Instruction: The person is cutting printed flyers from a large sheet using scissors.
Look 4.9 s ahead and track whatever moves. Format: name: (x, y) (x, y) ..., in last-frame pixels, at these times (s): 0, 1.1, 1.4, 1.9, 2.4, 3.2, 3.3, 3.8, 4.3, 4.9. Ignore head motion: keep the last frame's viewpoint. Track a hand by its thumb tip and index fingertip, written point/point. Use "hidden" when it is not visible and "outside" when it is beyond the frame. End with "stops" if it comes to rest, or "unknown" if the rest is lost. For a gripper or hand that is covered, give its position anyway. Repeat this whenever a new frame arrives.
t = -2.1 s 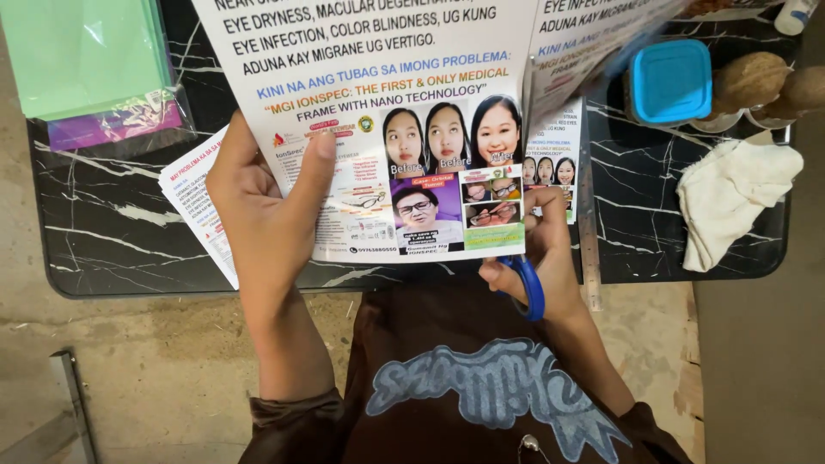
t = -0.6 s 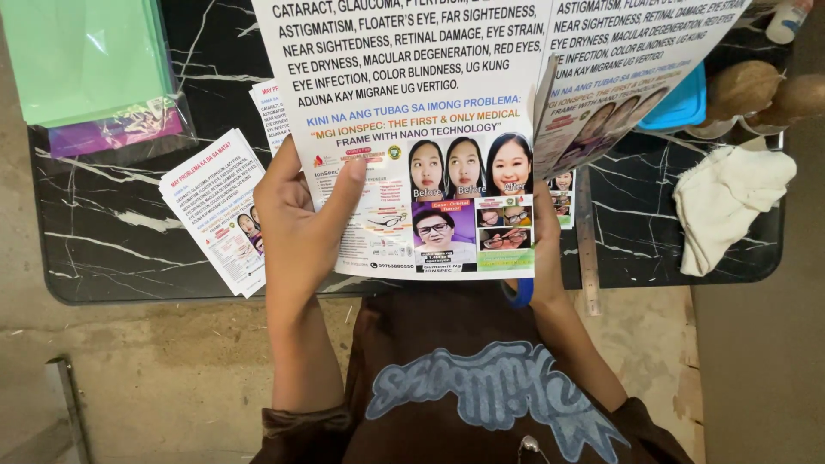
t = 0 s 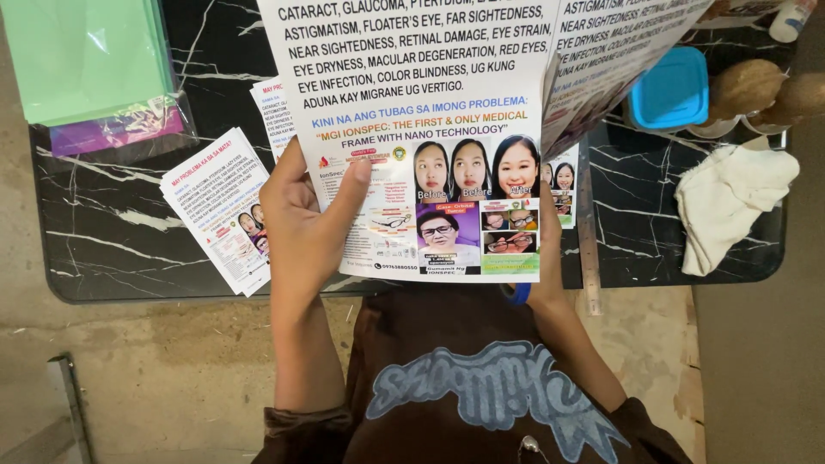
blue-handled scissors: (518, 289) (534, 273) (536, 264) (535, 268) hidden hidden hidden hidden hidden hidden
single printed flyer: (412, 106) (401, 115) (406, 122) (409, 122) (412, 125) (424, 136) (423, 136) (425, 137) (428, 145) (432, 155)
single printed flyer: (619, 58) (616, 57) (640, 79) (634, 74) (608, 49) (633, 73) (623, 69) (608, 50) (630, 55) (629, 44)
left hand: (363, 166)/(353, 137) (355, 169)/(346, 139) (358, 171)/(352, 143) (361, 171)/(356, 143) (365, 175)/(360, 145) (376, 182)/(371, 155) (373, 180)/(368, 153) (376, 184)/(371, 155) (380, 187)/(377, 162) (381, 193)/(378, 165)
right hand: (515, 213)/(524, 177) (497, 204)/(510, 194) (487, 213)/(512, 188) (498, 203)/(513, 192) (539, 178)/(511, 160) (499, 194)/(514, 168) (506, 189)/(515, 170) (533, 169)/(522, 155) (534, 164)/(522, 159) (540, 157)/(527, 148)

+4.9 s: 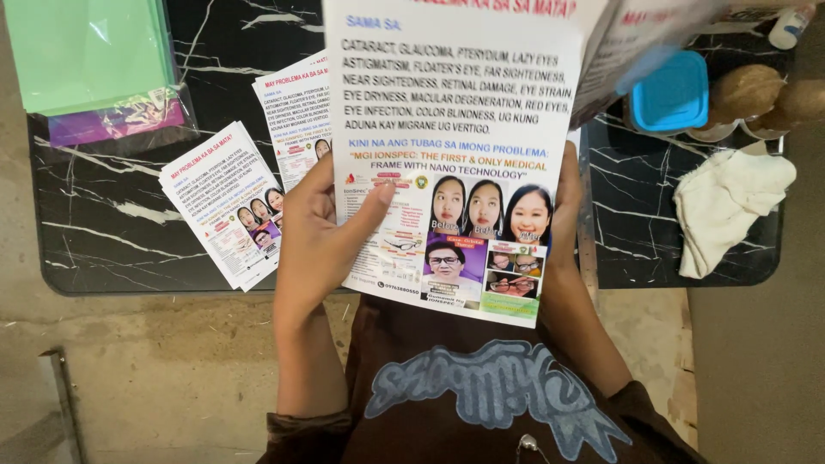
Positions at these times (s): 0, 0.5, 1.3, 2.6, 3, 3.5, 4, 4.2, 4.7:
blue-handled scissors: hidden hidden (522, 139) (602, 174) (691, 179) (558, 165) (572, 176) (585, 173) (602, 175)
single printed flyer: (451, 150) (453, 150) (390, 114) (236, 191) (233, 202) stops
single printed flyer: (638, 45) (650, 62) (569, 127) (569, 127) (569, 127) (569, 127) (585, 130) (565, 128) (278, 141)
left hand: (387, 189)/(385, 161) (390, 191)/(387, 162) (357, 156)/(353, 135) (232, 225)/(182, 223) (318, 173)/(275, 159) (524, 156)/(500, 121) (557, 139)/(523, 101) (527, 142)/(525, 130) (261, 156)/(252, 147)
right hand: (546, 156)/(533, 147) (555, 152)/(538, 142) (494, 166)/(518, 141) (580, 187)/(593, 172) (646, 187)/(685, 181) (546, 198)/(577, 166) (547, 204)/(580, 172) (557, 200)/(589, 170) (572, 198)/(600, 174)

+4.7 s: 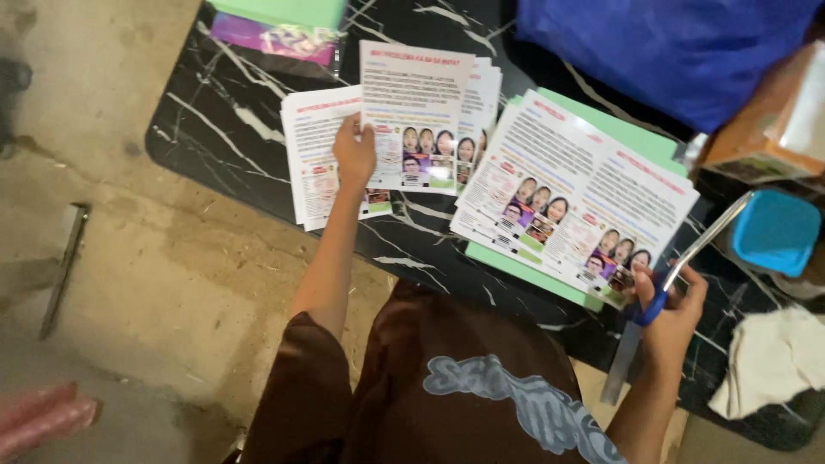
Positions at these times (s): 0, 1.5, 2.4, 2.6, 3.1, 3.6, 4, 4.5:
blue-handled scissors: (677, 268) (647, 264) (677, 278) (691, 287) (616, 286) (629, 269) (630, 269) (636, 267)
single printed flyer: (410, 117) (427, 131) (451, 110) stops
sheet printed with two flyers: (579, 197) (579, 197) (568, 181) (572, 171) (690, 63) (806, 95) (768, 97) (767, 100)
left hand: (368, 124)/(363, 114) (399, 135)/(376, 121) (478, 172)/(462, 159) (487, 158)/(474, 148) (521, 79)/(513, 55) (541, 73)/(522, 46) (519, 77)/(502, 54) (517, 77)/(496, 60)
right hand: (640, 278)/(673, 267) (611, 280)/(645, 267) (632, 279)/(678, 282) (653, 279)/(697, 285) (597, 324)/(622, 274) (608, 353)/(582, 255) (613, 353)/(581, 259) (633, 355)/(581, 261)

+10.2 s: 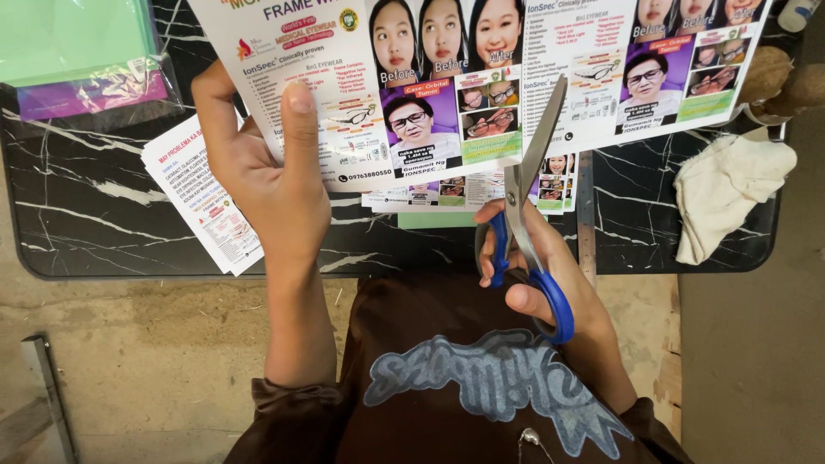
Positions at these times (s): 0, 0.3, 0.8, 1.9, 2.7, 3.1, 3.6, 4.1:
blue-handled scissors: (513, 206) (515, 206) (516, 206) (503, 228) stops
sheet printed with two flyers: (523, 31) (525, 31) (528, 31) (542, 32) (539, 35) (534, 34) (536, 36) (539, 40)
left hand: (299, 90)/(272, 79) (298, 90)/(274, 79) (300, 90)/(276, 80) (304, 77)/(281, 62) (304, 75)/(280, 59) (298, 74)/(276, 62) stops
right hand: (511, 297)/(481, 214) (514, 295)/(482, 213) (511, 294)/(482, 215) (478, 304)/(473, 230) (471, 298)/(474, 233) (467, 295)/(472, 236) (462, 291)/(472, 238) (461, 289)/(473, 240)

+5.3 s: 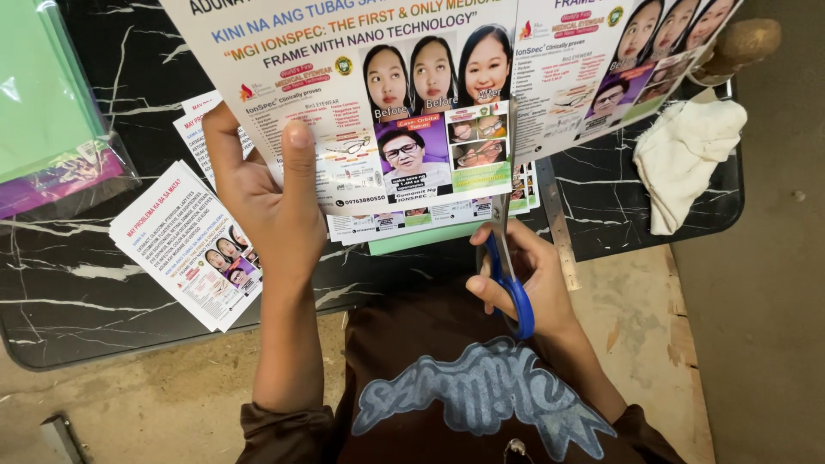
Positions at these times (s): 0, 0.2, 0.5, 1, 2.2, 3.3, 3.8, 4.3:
blue-handled scissors: (500, 223) (502, 225) (506, 229) (504, 234) (504, 252) (504, 261) (514, 271) (519, 275)
sheet printed with two flyers: (514, 57) (524, 64) (532, 67) (527, 68) (529, 77) (529, 78) (530, 83) (525, 84)
left hand: (299, 127)/(274, 116) (308, 132)/(278, 116) (314, 138)/(286, 124) (312, 140)/(283, 127) (320, 155)/(290, 141) (323, 162)/(293, 146) (332, 167)/(307, 154) (331, 169)/(311, 152)
right hand: (468, 283)/(477, 243) (474, 285)/(479, 240) (476, 278)/(482, 234) (469, 274)/(480, 236) (467, 266)/(473, 227) (463, 257)/(473, 223) (468, 256)/(476, 208) (473, 258)/(475, 197)

